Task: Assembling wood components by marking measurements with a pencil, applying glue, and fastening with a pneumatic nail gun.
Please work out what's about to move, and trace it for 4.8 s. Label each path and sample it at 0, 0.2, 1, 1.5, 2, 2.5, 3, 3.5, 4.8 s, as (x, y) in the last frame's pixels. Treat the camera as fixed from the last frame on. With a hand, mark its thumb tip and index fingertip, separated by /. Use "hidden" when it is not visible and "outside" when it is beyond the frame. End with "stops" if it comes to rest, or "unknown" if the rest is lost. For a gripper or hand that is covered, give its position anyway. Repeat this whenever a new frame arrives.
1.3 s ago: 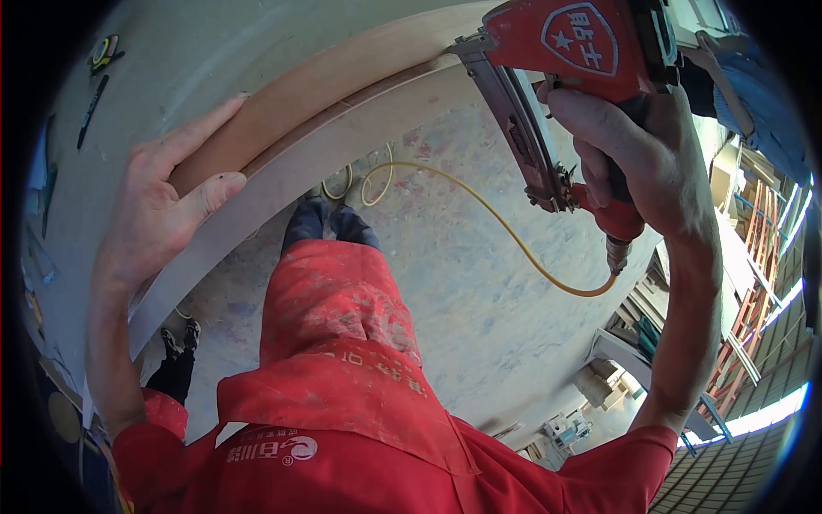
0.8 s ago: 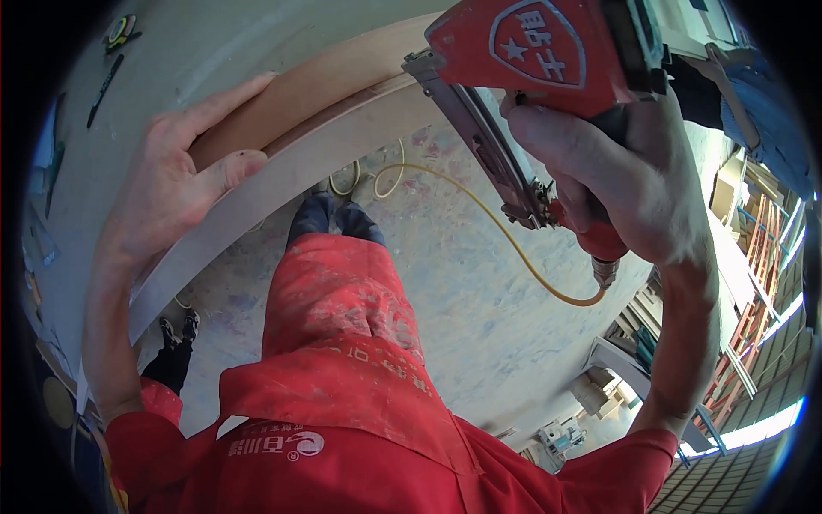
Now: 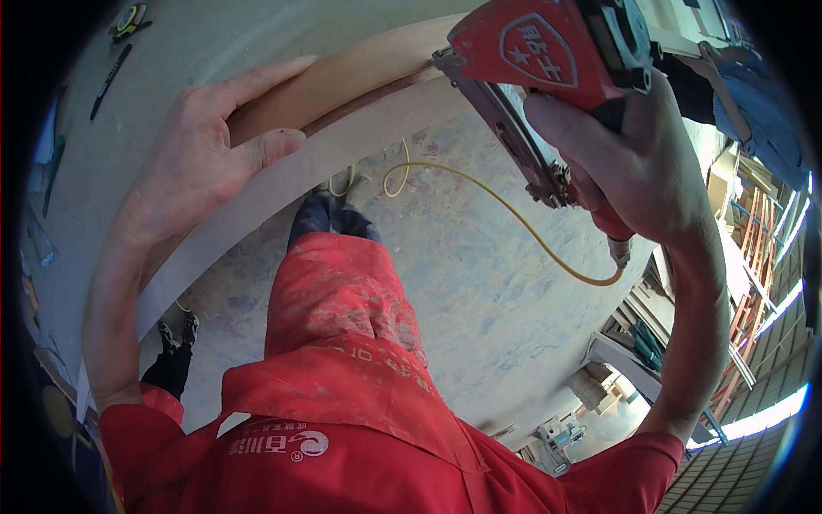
red pneumatic nail gun: (555, 85) (669, 169) (348, 215) (245, 282) (182, 316) (153, 376) (118, 397) (113, 392) (107, 404)
left hand: (285, 146)/(302, 67) (166, 273)/(155, 181) (143, 269)/(133, 205) (143, 276)/(132, 216) (139, 281)/(128, 221) (126, 317)/(107, 269) (110, 349)/(98, 329) (109, 350)/(96, 331) (108, 360)/(97, 349)
right hand: (535, 104)/(531, 98) (636, 190)/(617, 161) (292, 267)/(358, 264) (219, 322)/(271, 272) (171, 349)/(195, 280) (155, 393)/(176, 357) (122, 403)/(148, 404) (119, 400)/(141, 396) (112, 413)/(126, 402)

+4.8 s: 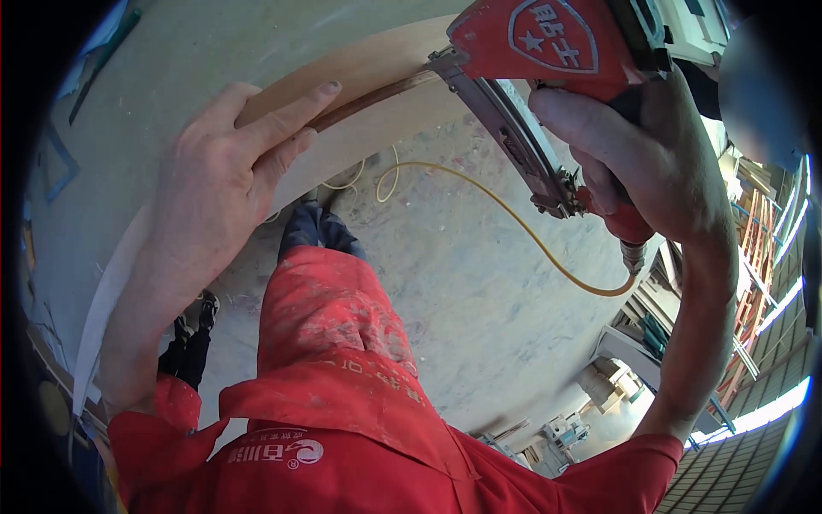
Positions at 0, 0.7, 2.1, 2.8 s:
red pneumatic nail gun: (568, 77) (594, 100) (125, 345) (126, 339)
left hand: (303, 139)/(332, 85) (209, 213)/(228, 158) (121, 301)/(112, 275) (119, 313)/(111, 290)
right hand: (545, 103)/(551, 112) (530, 142)/(549, 133) (124, 366)/(154, 335) (136, 361)/(158, 347)

